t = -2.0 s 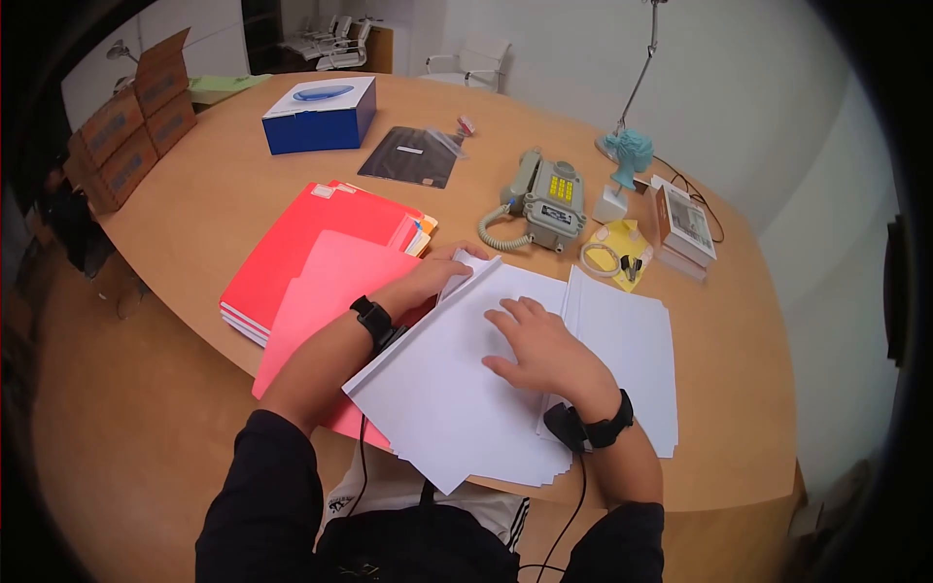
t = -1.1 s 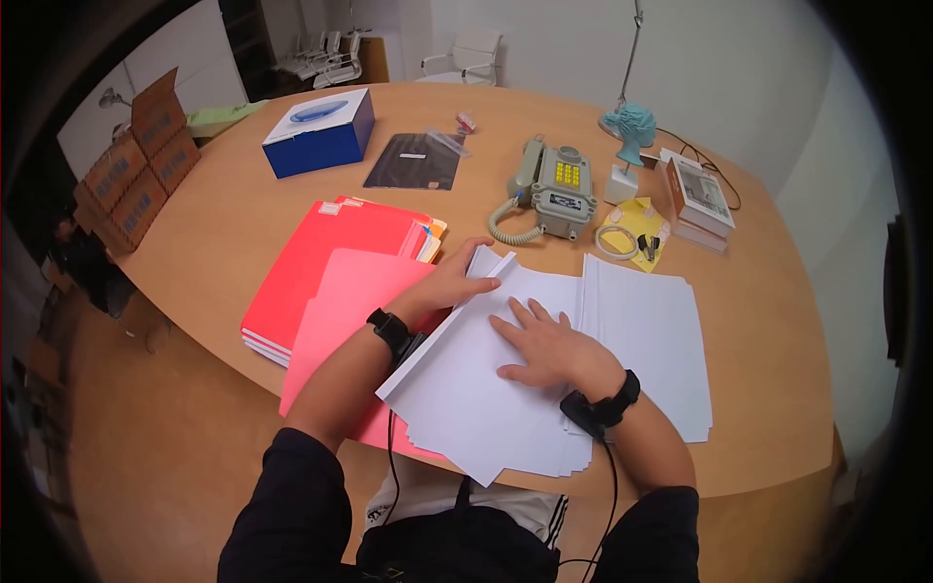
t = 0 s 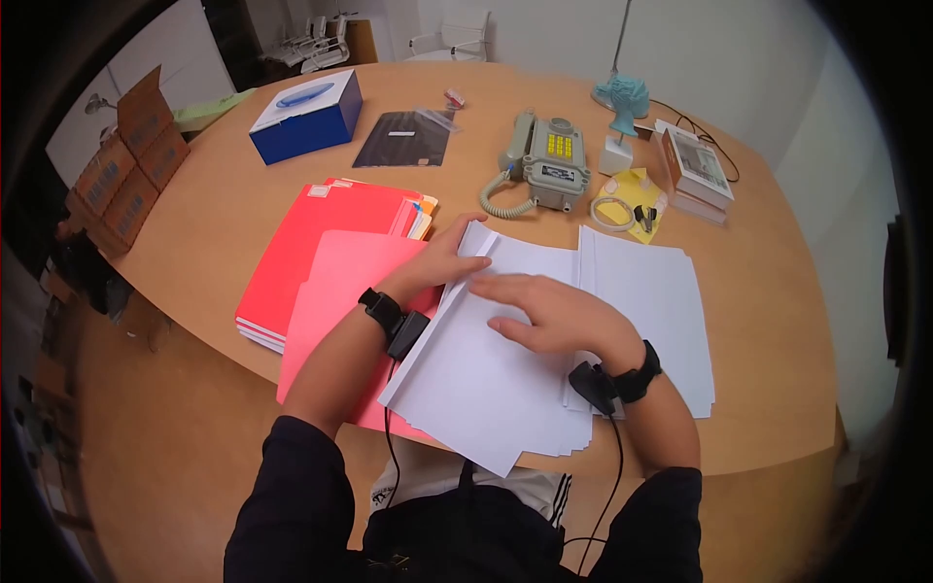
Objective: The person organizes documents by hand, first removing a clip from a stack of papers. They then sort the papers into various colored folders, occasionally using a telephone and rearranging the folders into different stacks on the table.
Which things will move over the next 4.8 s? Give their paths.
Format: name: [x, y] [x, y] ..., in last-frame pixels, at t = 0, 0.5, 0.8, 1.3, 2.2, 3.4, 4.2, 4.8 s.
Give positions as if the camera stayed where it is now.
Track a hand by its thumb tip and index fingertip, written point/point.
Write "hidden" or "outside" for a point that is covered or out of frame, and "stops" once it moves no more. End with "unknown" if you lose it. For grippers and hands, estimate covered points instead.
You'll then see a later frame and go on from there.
stack of white papers: [484, 354] [489, 346] [492, 344] [497, 345] [502, 343] [501, 321] [494, 347] [487, 350]
right hand: [499, 331]/[473, 296] [715, 523]/[626, 463] [728, 502]/[651, 440] [724, 536]/[661, 515] [712, 513]/[652, 509] [589, 481]/[533, 518] [504, 550]/[466, 573] [775, 500]/[760, 528]

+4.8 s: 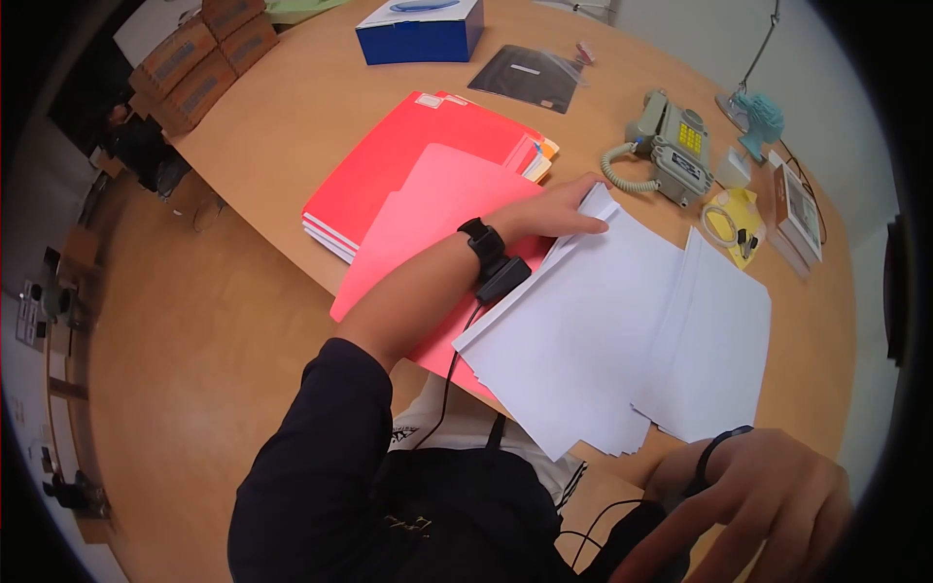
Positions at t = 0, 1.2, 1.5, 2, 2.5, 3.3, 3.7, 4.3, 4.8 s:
left hand: [606, 228]/[609, 189] [592, 220]/[606, 178] [587, 216]/[602, 179] [710, 240]/[739, 247] [671, 461]/[705, 449] [672, 526]/[698, 494] [679, 515]/[701, 481] [712, 488]/[718, 453] [693, 468]/[697, 432]

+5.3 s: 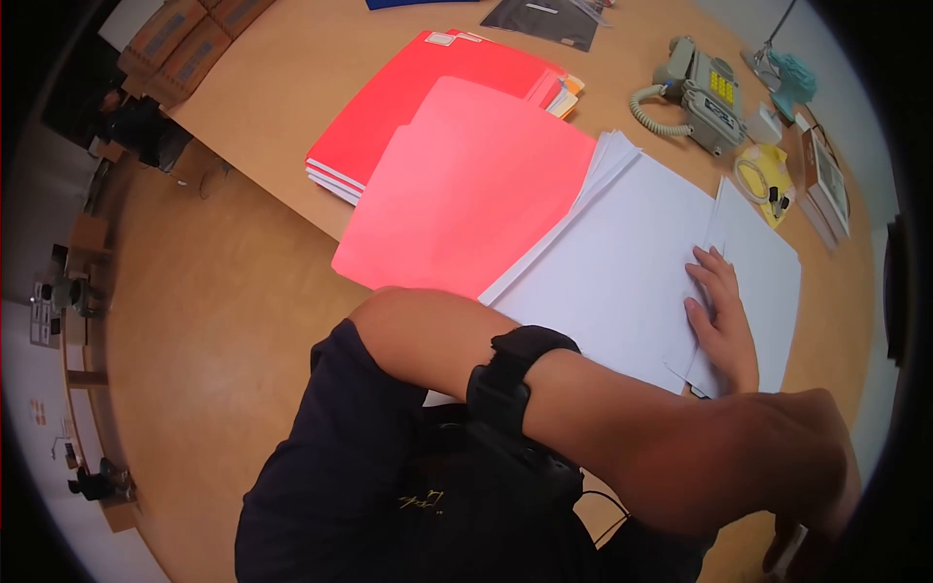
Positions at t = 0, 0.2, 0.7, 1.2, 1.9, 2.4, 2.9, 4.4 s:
left hand: [745, 522]/[752, 480] [740, 521]/[751, 475] [701, 535]/[732, 473] outside unknown

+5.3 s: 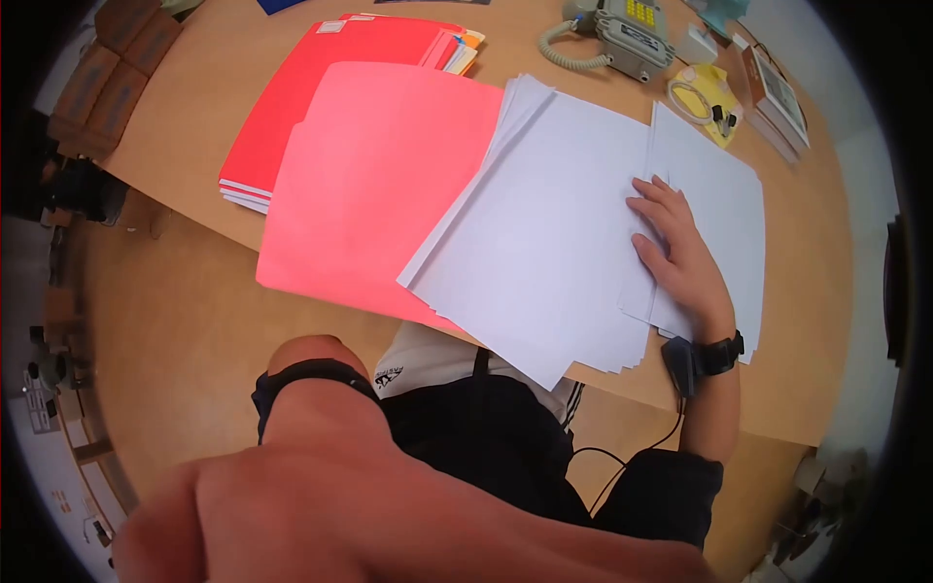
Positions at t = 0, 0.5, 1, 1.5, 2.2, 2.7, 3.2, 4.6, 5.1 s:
stack of white papers: [536, 230] [536, 230] [536, 230] [536, 230] [541, 223] [560, 74] [560, 74] [545, 222] [546, 216]

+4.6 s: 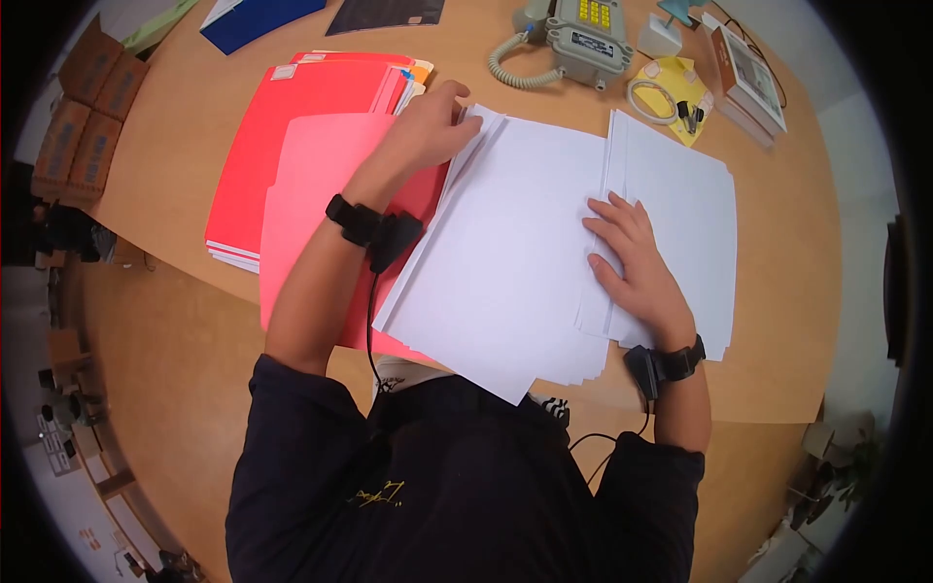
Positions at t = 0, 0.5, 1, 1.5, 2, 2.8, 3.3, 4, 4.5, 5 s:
stack of white papers: [504, 251] [503, 249] [505, 249] [504, 250] [505, 251] [504, 252] [502, 250] [518, 244] stops
left hand: [475, 122]/[461, 100] [490, 134]/[487, 89] [488, 133]/[488, 98] [490, 136]/[490, 102] [489, 137]/[488, 100] [496, 158]/[487, 85] [480, 147]/[482, 90] [486, 133]/[483, 86] [478, 124]/[476, 83] [471, 114]/[472, 84]

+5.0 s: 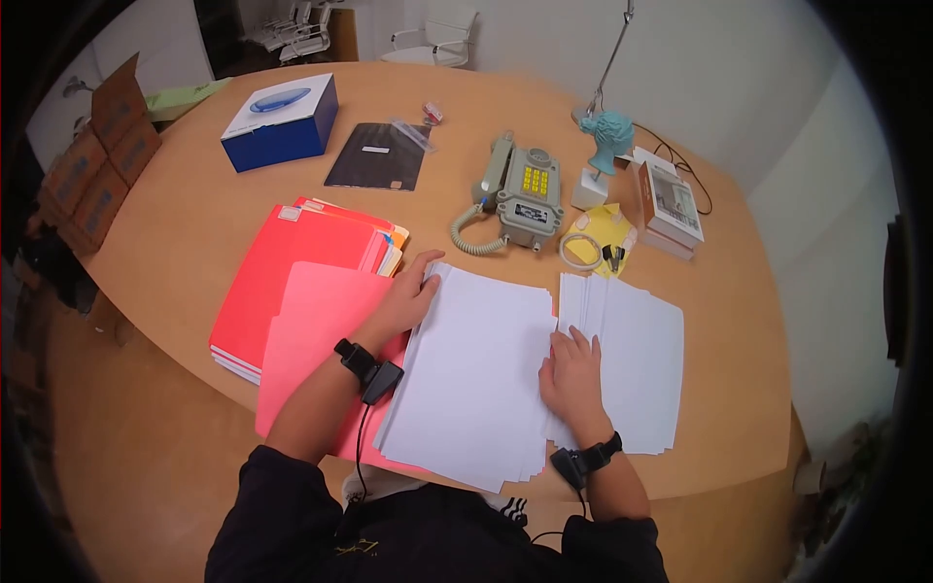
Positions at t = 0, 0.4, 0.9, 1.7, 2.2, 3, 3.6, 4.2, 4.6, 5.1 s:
black binder clip: [612, 255] [612, 255] [612, 255] [612, 255] [612, 255] [615, 257] [617, 259] [629, 264] stops
left hand: [437, 279]/[439, 254] [442, 289]/[441, 262] [443, 290]/[442, 270] stops
right hand: [549, 365]/[555, 337] [544, 366]/[550, 331] [542, 367]/[538, 340] [531, 375]/[530, 341] [547, 357]/[553, 321] [608, 270]/[615, 252] [614, 269]/[620, 252] [624, 268]/[629, 255] stops

